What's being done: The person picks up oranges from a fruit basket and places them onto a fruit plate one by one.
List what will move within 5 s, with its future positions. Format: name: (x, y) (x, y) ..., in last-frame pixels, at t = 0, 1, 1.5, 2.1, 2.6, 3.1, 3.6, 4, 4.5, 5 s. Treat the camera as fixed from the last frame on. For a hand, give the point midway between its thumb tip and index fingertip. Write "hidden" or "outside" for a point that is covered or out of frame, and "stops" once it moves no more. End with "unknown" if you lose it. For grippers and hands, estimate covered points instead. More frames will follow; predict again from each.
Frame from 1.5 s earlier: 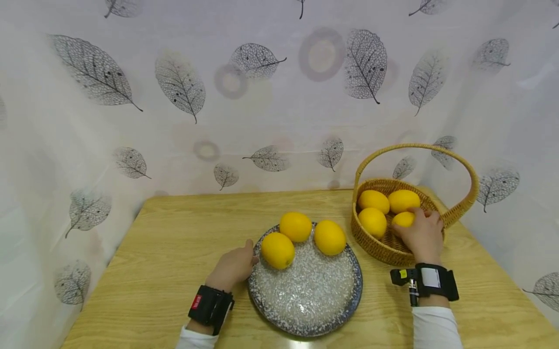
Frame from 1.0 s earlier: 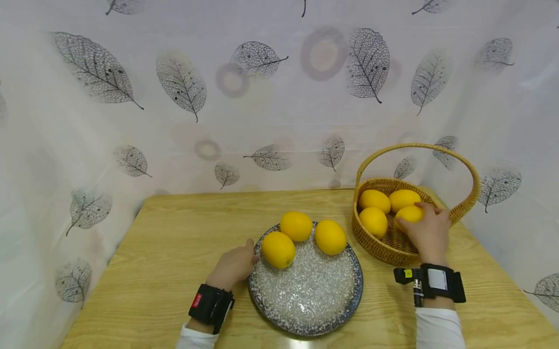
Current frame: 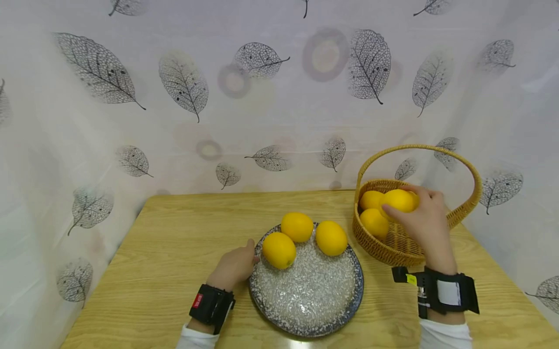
yellow orange: (399, 203) (326, 227) (306, 243) (299, 252) (299, 255) (300, 255) (300, 257) stops
right hand: (394, 196) (317, 225) (299, 242) (292, 251) (291, 255) (291, 255) (292, 257) (292, 257) (292, 257) (296, 236)

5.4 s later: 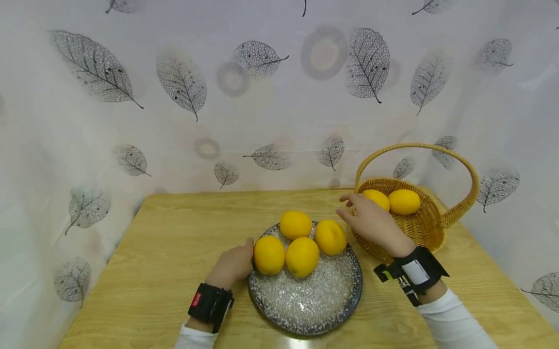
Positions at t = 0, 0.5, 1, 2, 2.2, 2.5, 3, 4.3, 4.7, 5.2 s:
yellow orange: (404, 202) (404, 202) (397, 203) (398, 204) (398, 204) (398, 203) (400, 207) (387, 208) (370, 226) (351, 251)
right hand: (338, 206) (386, 187) (393, 189) (389, 198) (390, 199) (392, 198) (394, 202) (382, 205) (366, 223) (346, 248)

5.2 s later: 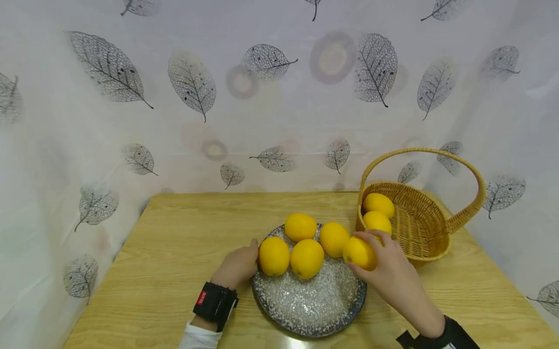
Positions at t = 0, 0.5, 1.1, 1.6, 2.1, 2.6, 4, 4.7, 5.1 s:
yellow orange: (359, 253) (342, 271) (341, 275) stops
right hand: (352, 251) (333, 271) (333, 276) (334, 276) (334, 278) (333, 278) (341, 249) (370, 198) (375, 192)

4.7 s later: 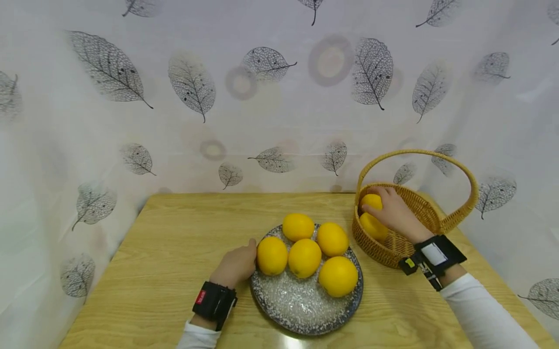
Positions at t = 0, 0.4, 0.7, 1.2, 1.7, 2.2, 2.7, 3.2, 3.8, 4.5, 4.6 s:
yellow orange: (373, 205) (373, 205) (371, 204) (371, 204) (371, 204) (371, 205) (371, 205) (371, 205) (373, 204) (364, 209) (357, 215)
right hand: (367, 198) (371, 193) (367, 199) (366, 202) (366, 202) (365, 202) (365, 202) (365, 203) (368, 201) (360, 208) (353, 214)

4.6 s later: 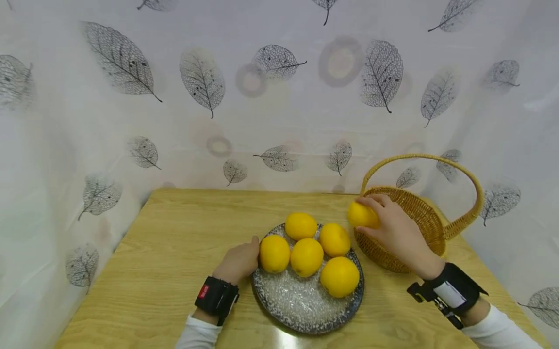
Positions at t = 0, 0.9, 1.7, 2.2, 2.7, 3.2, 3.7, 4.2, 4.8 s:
yellow orange: (363, 215) (309, 267) (284, 295) stops
right hand: (358, 215) (302, 274) (276, 305) (274, 305) (275, 307) (275, 307) (275, 307) (281, 301) (314, 258)

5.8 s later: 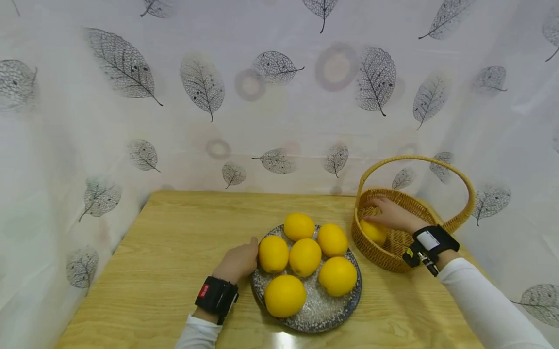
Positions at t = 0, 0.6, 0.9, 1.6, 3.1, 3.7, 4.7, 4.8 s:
yellow orange: (373, 232) (374, 232) (374, 232) (375, 232) (372, 223) (352, 252) (320, 290) (320, 290)
right hand: (364, 212) (363, 223) (362, 223) (362, 224) (363, 216) (339, 249) (307, 292) (306, 294)

